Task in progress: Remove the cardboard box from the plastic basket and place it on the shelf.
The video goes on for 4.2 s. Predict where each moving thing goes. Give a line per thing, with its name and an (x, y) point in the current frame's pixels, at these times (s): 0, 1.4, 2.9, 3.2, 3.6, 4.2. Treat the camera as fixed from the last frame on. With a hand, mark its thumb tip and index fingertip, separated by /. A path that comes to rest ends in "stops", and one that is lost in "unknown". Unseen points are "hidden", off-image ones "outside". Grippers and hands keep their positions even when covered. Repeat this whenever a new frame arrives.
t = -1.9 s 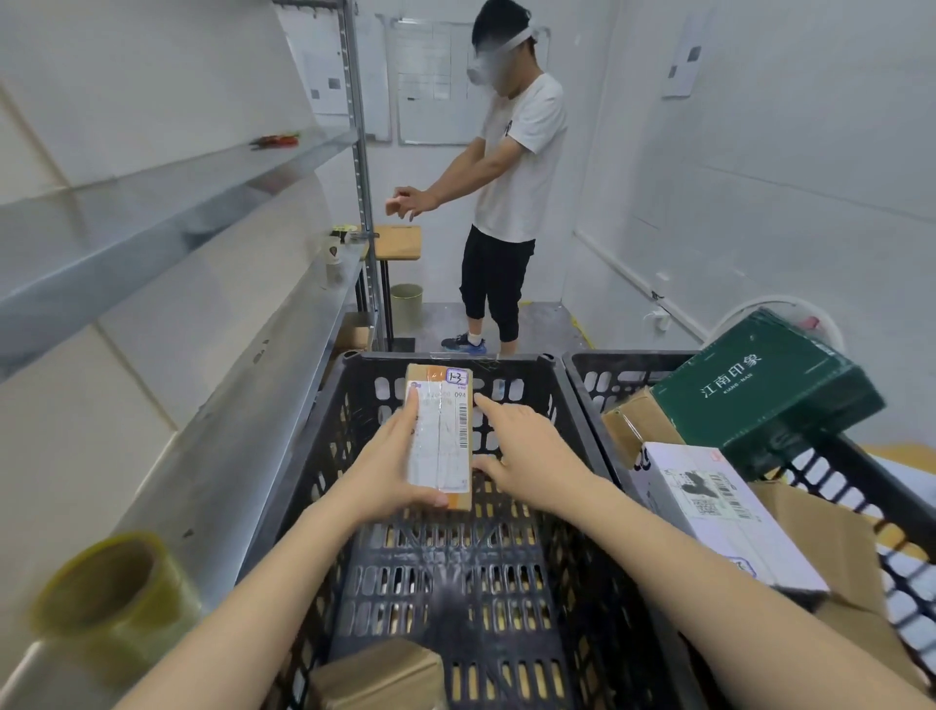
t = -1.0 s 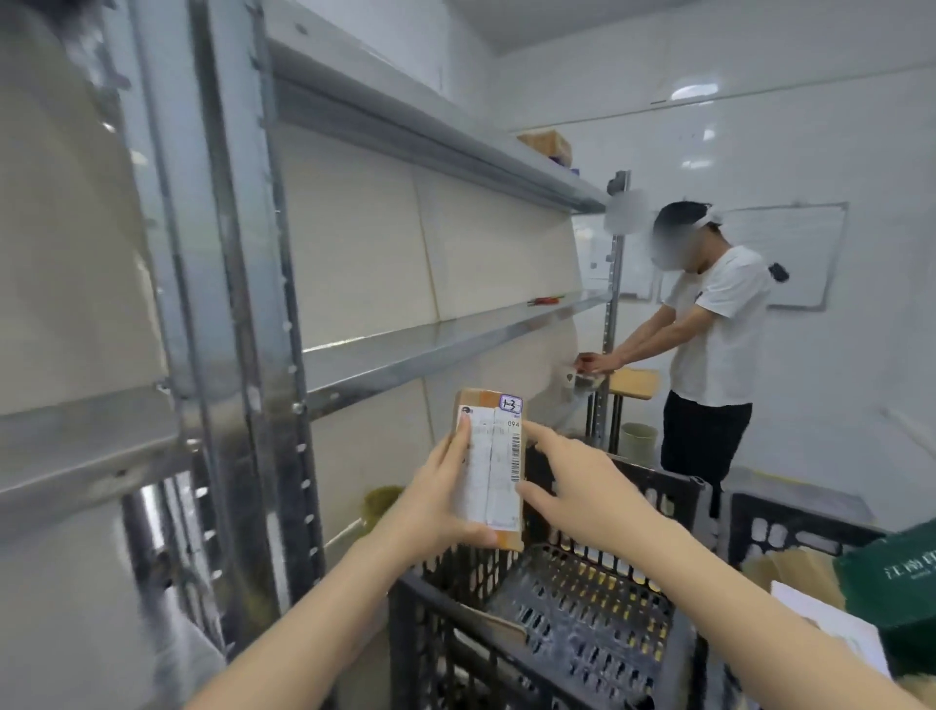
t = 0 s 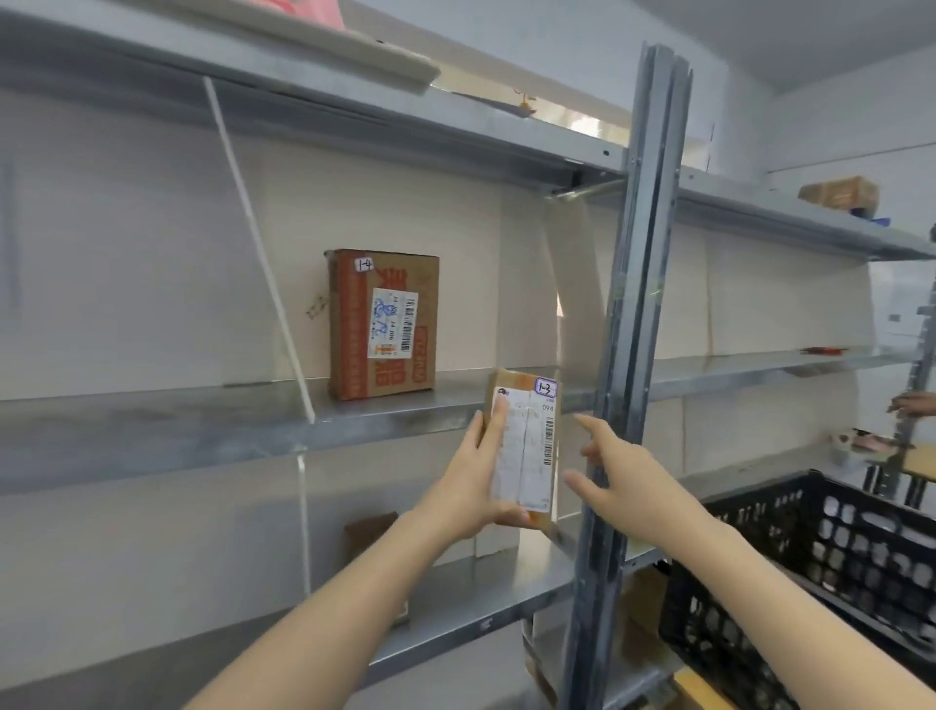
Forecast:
narrow cardboard box with white label: (524, 448) outside outside outside outside hidden
left hand: (539, 518)/(498, 389) outside outside outside outside (449, 494)/(470, 419)
right hand: (557, 470)/(571, 404) outside outside outside (9, 405)/(38, 332) (478, 504)/(502, 434)

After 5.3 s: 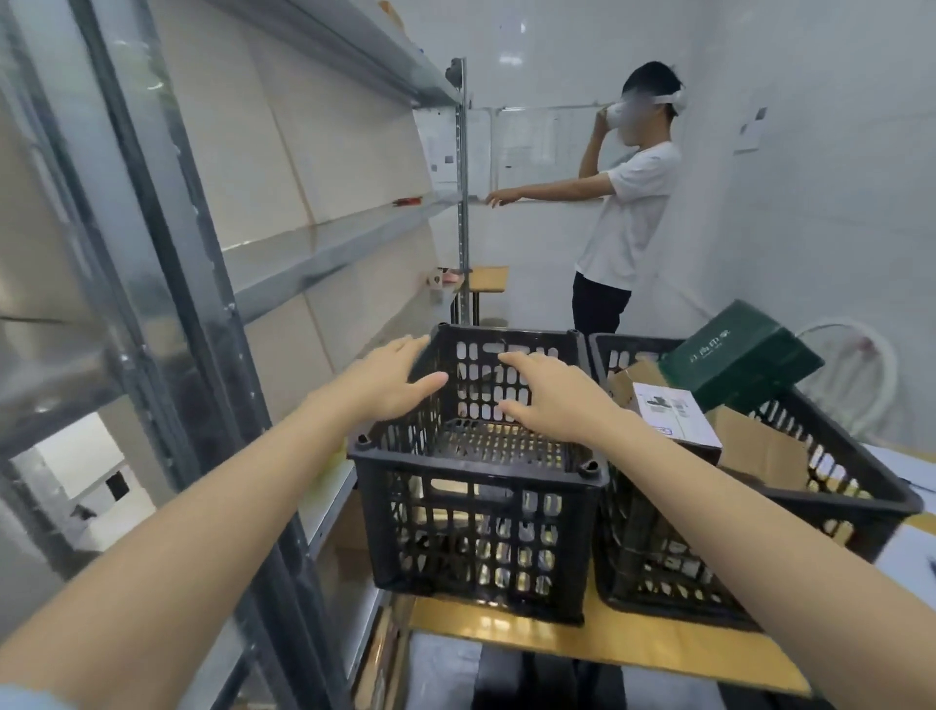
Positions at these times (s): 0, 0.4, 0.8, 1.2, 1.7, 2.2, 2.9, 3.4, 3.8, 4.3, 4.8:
small cardboard box with blue-marked label: hidden (445, 465) (445, 465) (445, 465) (445, 464) (454, 407) (464, 374) (465, 365) (467, 366) (468, 379) (466, 385)
left hand: (445, 372)/(425, 332) (467, 391)/(453, 359) (455, 412)/(440, 382) (445, 445)/(434, 422) (445, 465)/(427, 447) (452, 409)/(432, 407) (461, 384)/(449, 375) (466, 391)/(448, 382) (459, 378)/(445, 377) (461, 385)/(450, 380) (460, 390)/(440, 393)
right hand: (498, 398)/(498, 349) (481, 401)/(484, 367) (461, 433)/(461, 406) (454, 462)/(461, 440) (454, 465)/(458, 445) (466, 432)/(475, 393) (454, 429)/(489, 376) (468, 400)/(497, 368) (464, 390)/(494, 359) (470, 394)/(505, 366) (483, 383)/(508, 368)

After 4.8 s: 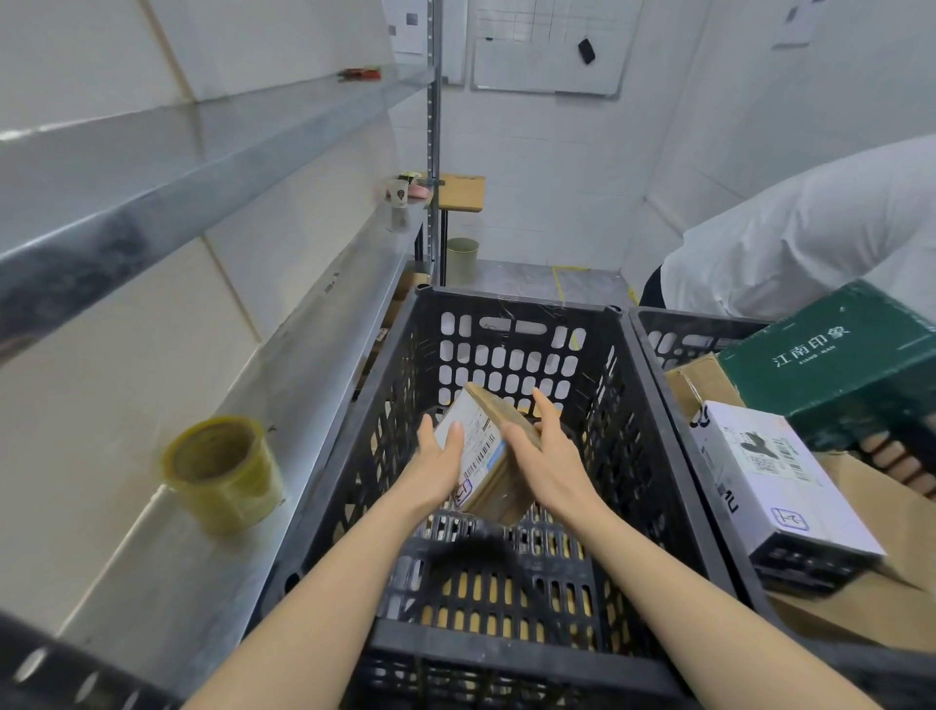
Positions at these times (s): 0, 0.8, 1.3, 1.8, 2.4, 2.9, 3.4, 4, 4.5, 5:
small cardboard box with blue-marked label: (487, 454) (479, 458) (481, 435) (479, 428) (492, 423) (491, 422) (481, 426) (483, 432) (485, 429) (482, 420)
left hand: (460, 419)/(424, 410) (443, 400)/(416, 396) (450, 400)/(425, 389) (453, 405)/(429, 401) (478, 414)/(457, 387) (488, 430)/(457, 397) (489, 451)/(440, 378) (503, 477)/(447, 381) (498, 475)/(447, 375) (492, 466)/(450, 365)
right hand: (501, 419)/(534, 382) (480, 428)/(524, 364) (479, 423)/(536, 367) (469, 458)/(525, 368) (487, 452)/(544, 362) (491, 441)/(548, 358) (491, 450)/(535, 374) (498, 457)/(532, 376) (496, 455)/(535, 374) (504, 435)/(521, 362)

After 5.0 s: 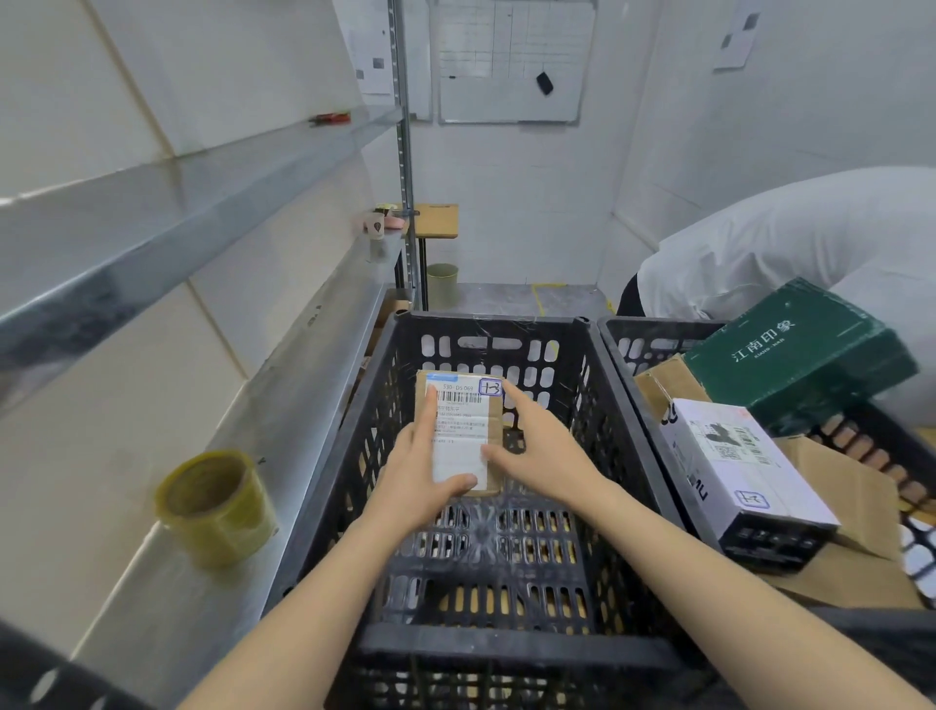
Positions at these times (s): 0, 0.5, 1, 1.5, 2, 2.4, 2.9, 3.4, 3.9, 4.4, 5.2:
small cardboard box with blue-marked label: (459, 430) (444, 400) (471, 393) hidden hidden hidden hidden hidden hidden hidden hidden
left hand: (476, 475)/(428, 383) (469, 447)/(405, 337) (493, 444)/(401, 307) unknown
right hand: (484, 445)/(495, 374) (501, 412)/(510, 326) (559, 415)/(543, 333) (642, 691)/(548, 427) unknown

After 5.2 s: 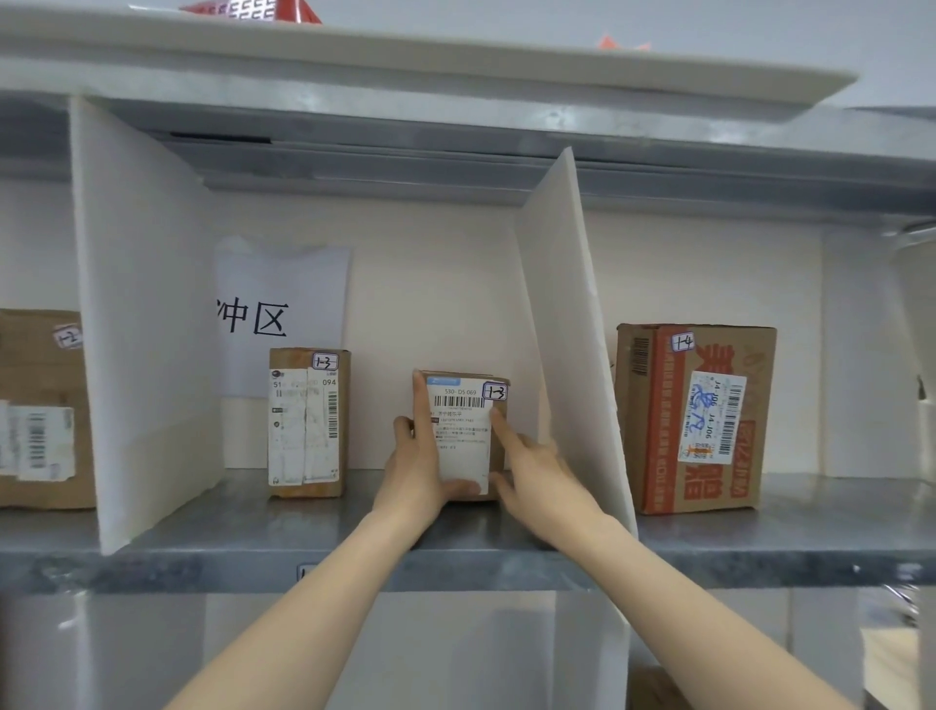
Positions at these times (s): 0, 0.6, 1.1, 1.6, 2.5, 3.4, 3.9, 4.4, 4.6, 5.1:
left hand: (486, 484)/(414, 372) (461, 445)/(389, 385) (718, 542)/(684, 475) outside unknown
right hand: (492, 470)/(493, 401) (497, 469)/(494, 419) (748, 537)/(746, 481) outside unknown

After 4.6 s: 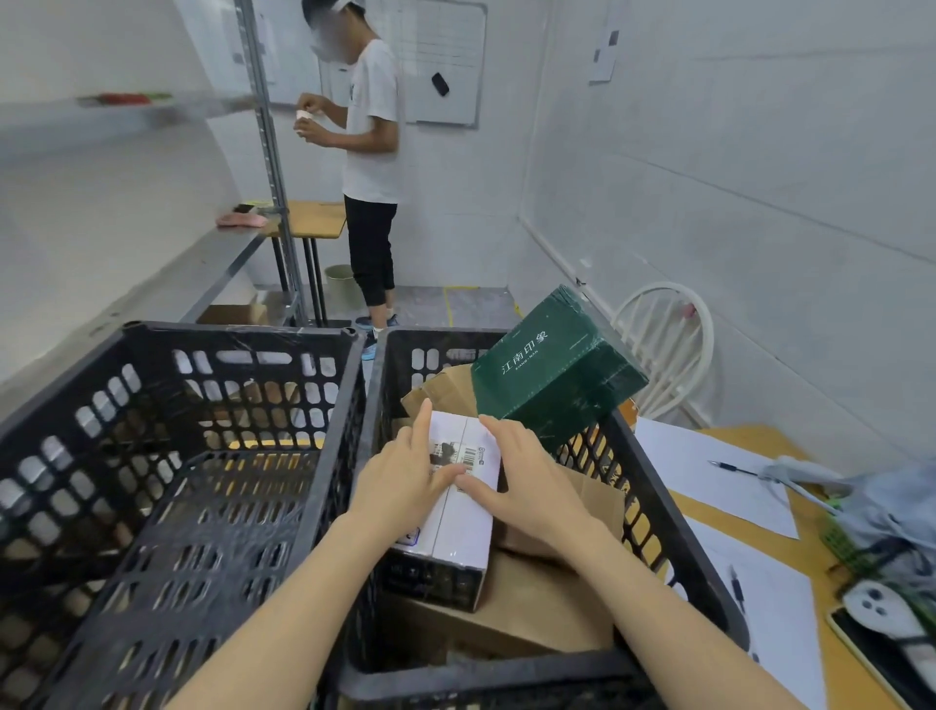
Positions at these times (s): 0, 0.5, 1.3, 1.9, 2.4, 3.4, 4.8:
white box with black ends: (448, 507) (445, 500) (440, 475) (444, 459) (452, 454) (453, 458) (474, 429)
left hand: (462, 458)/(423, 392) (437, 431)/(411, 376) (524, 549)/(450, 467) (500, 635)/(455, 467) (539, 503)/(462, 463) (535, 507)/(483, 472) (525, 445)/(457, 424)
right hand: (456, 473)/(476, 415) (466, 525)/(449, 413) (466, 427)/(463, 384) (486, 388)/(477, 351) (483, 382)/(465, 342) (477, 394)/(445, 358) (511, 385)/(507, 321)

